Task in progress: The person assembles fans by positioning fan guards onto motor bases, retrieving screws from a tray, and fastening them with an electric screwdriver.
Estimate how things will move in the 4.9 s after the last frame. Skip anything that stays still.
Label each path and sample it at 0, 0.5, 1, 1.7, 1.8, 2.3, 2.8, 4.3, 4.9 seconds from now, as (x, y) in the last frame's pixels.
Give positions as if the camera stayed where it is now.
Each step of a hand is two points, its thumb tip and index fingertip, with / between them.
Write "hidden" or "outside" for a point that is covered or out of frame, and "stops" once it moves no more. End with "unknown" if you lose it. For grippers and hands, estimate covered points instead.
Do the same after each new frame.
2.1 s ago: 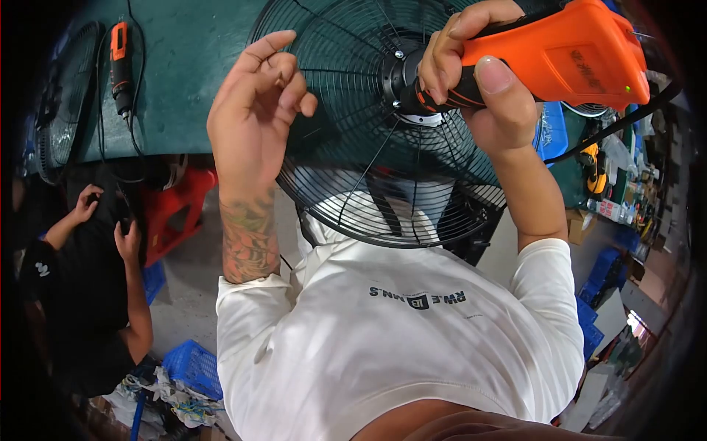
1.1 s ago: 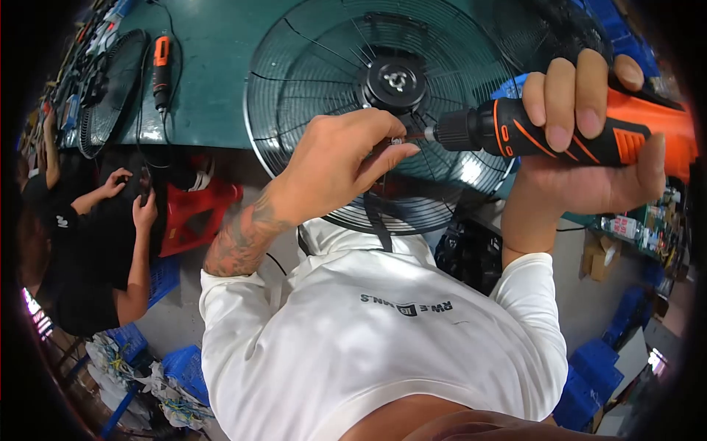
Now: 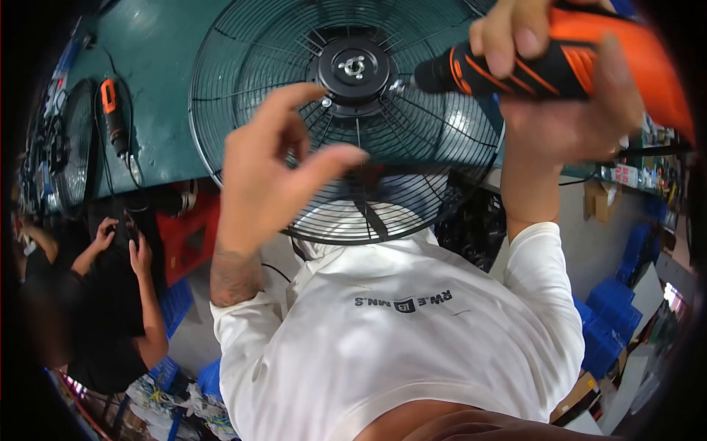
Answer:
orange and black electric screwdriver: (541, 66) (456, 7) (449, 5) outside outside outside outside (563, 123) (563, 123)
black wire fan guard with attached motor: (353, 75) (353, 75) (353, 75) (353, 75) (353, 75) (353, 75) (353, 75) (353, 75) (300, 16)
small silver screw: (395, 86) (385, 97) (386, 100) (386, 104) (386, 104) (386, 104) (386, 104) (386, 104) hidden
left hand: (345, 146)/(325, 99) (256, 93)/(265, 84) (232, 78)/(240, 72) (229, 56)/(235, 52) (231, 59)/(237, 55) (236, 60)/(242, 57) (245, 62)/(249, 62) (208, 51)/(170, 29) (225, 124)/(243, 87)
right hand: (636, 62)/outside outside (410, 68)/(404, 21) outside outside outside outside (562, 127)/(548, 113) (562, 126)/(554, 120)

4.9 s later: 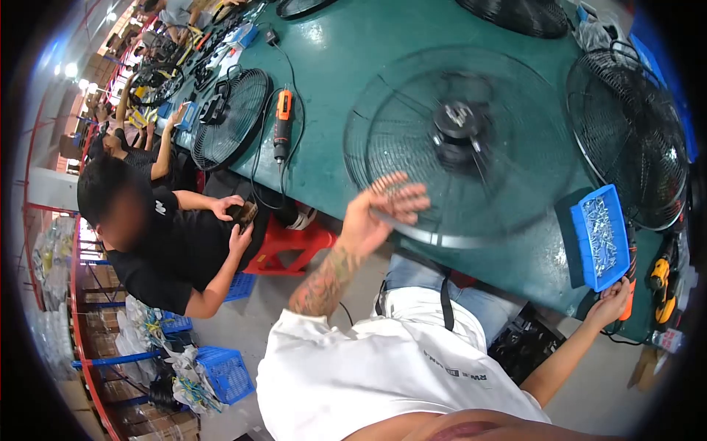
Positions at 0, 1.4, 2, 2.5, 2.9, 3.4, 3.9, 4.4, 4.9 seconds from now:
black fan motor base with handle: hidden hidden hidden (546, 369) (525, 251) (483, 212) stops
left hand: (383, 196)/(404, 175) (506, 313)/(530, 292) (517, 303)/(534, 288) (512, 310)/(536, 291) (494, 294)/(506, 233) (471, 253)/(456, 190) (468, 252)/(460, 191) stops
right hand: (628, 283)/(623, 277) (509, 373)/(506, 376) (517, 388)/(500, 411) (537, 375)/(549, 372) (501, 279)/(545, 245) (478, 245)/(512, 192) (477, 243)/(494, 187) stops

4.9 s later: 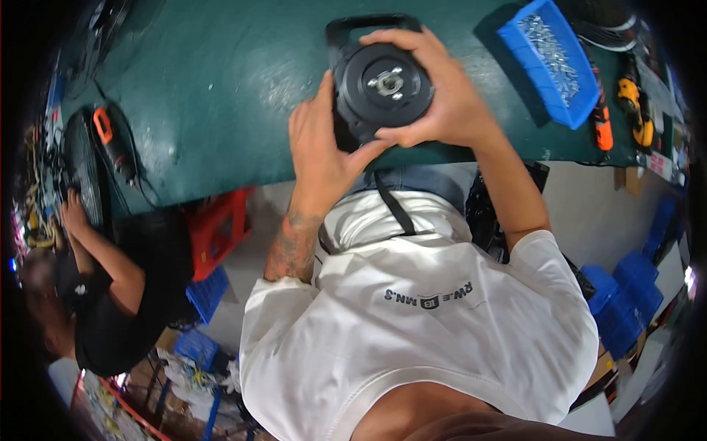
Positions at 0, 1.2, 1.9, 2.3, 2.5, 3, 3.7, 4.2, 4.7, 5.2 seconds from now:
black fan motor base with handle: (382, 84) (380, 70) (377, 81) stops
black wire fan guard: hidden hidden outside outside (364, 37) (369, 77) (366, 90) (373, 95) stops
left hand: (379, 142)/(328, 78) (389, 136)/(312, 71) (231, 75)/(180, 40) (127, 195)/(148, 91) (178, 220)/(204, 124) (229, 218)/(252, 143) (225, 189)/(256, 130) (183, 195)/(220, 137) outside (558, 92)/(559, 73)

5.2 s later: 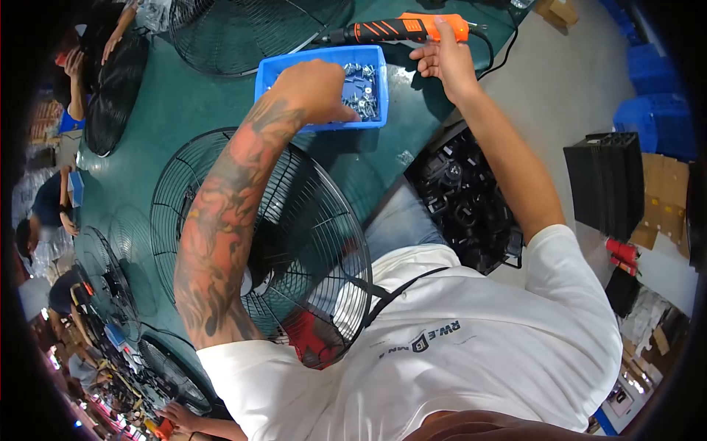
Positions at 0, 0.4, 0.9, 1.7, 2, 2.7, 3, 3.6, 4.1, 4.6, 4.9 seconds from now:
orange and black electric screwdriver: (403, 29) (402, 34) (403, 34) (402, 34) (437, 18) (408, 132) (281, 334) (205, 343) (170, 248) (160, 239) (141, 252)
small silver screw: hidden hidden (317, 67) hidden hidden (287, 273) (285, 301) (230, 362) (190, 299) (195, 276) hidden
left hand: (338, 117)/(327, 98) (348, 111)/(351, 96) (319, 71)/(327, 67) (339, 94)/(324, 95) (302, 83)/(281, 117) (297, 280)/(287, 274) (294, 307)/(284, 299) (283, 317)/(256, 303) (206, 363)/(200, 346) (208, 343)/(205, 330) (210, 335)/(204, 322)
right hand: (437, 19)/(419, 42) (436, 28)/(418, 38) (436, 29)/(418, 37) (437, 29)/(418, 35) (477, 25)/(446, 21) (565, 14)/outside outside/(237, 431) (157, 370)/(149, 346) (97, 254)/(107, 241) (110, 256)/(117, 246) (116, 300)/(109, 270)

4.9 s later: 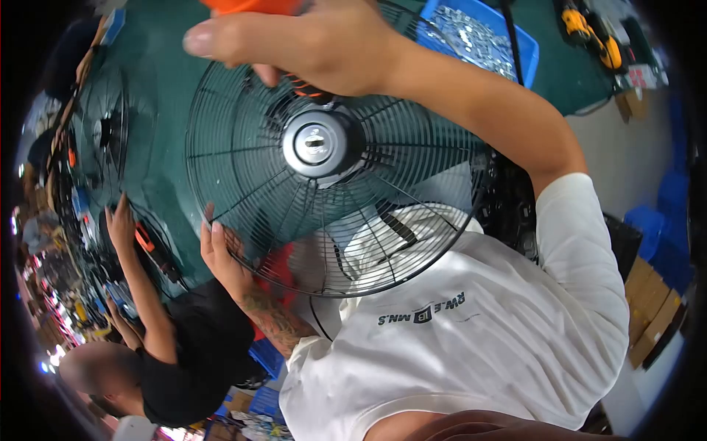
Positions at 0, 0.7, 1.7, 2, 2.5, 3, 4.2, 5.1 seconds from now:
orange and black electric screwdriver: (271, 28) (219, 78) (407, 67) (414, 107) (433, 179) (345, 251) (170, 158) (160, 143)
black wire fan guard: (331, 146) (320, 149) (310, 167) (310, 167) (310, 167) (310, 167) (319, 151) (325, 148)
small silver screw: hidden hidden hidden hidden (347, 178) (347, 181) (259, 150) (263, 146)
left hand: (215, 222)/(210, 205) (210, 225)/(209, 207) (245, 195)/(286, 185) (286, 195)/(315, 182) (327, 231)/(325, 217) (326, 234)/(309, 214) (210, 213)/(209, 196) (209, 212)/(209, 194)
right hand: (194, 42)/(202, 11) (222, 82)/(212, 61) unknown

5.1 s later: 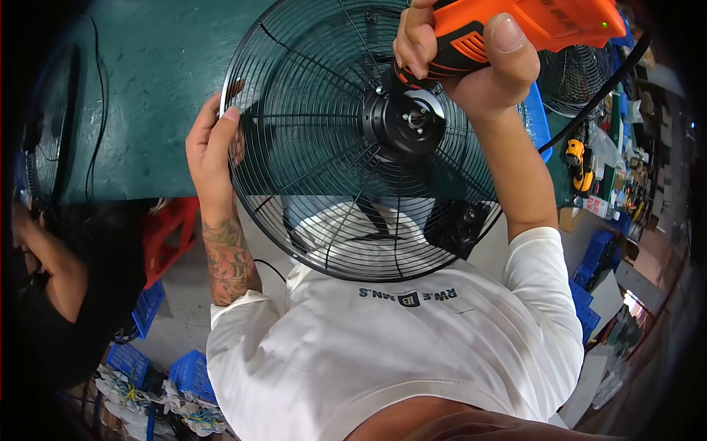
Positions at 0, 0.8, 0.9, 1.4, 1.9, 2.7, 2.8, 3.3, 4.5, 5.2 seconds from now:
orange and black electric screwdriver: (497, 35) (533, 47) (594, 64) (593, 220) (565, 244) (544, 270) (539, 268) (499, 195) (545, 263) (527, 340)
small silver screw: hidden (180, 136) (159, 149) hidden hidden (395, 200) (408, 221) (382, 153) stops
small silver screw: hidden hidden hidden hidden hidden hidden hidden hidden (373, 218) (419, 247)
left hand: (232, 110)/(238, 88) (173, 140)/(180, 103) (151, 166)/(156, 118) (400, 172)/(425, 168) (456, 212)/(449, 228) (429, 239)/(427, 226) (411, 236)/(416, 216) (239, 185)/(249, 148) (382, 221)/(369, 213) (423, 253)/(419, 245)
right hand: (518, 32)/outside (633, 90)/outside unknown

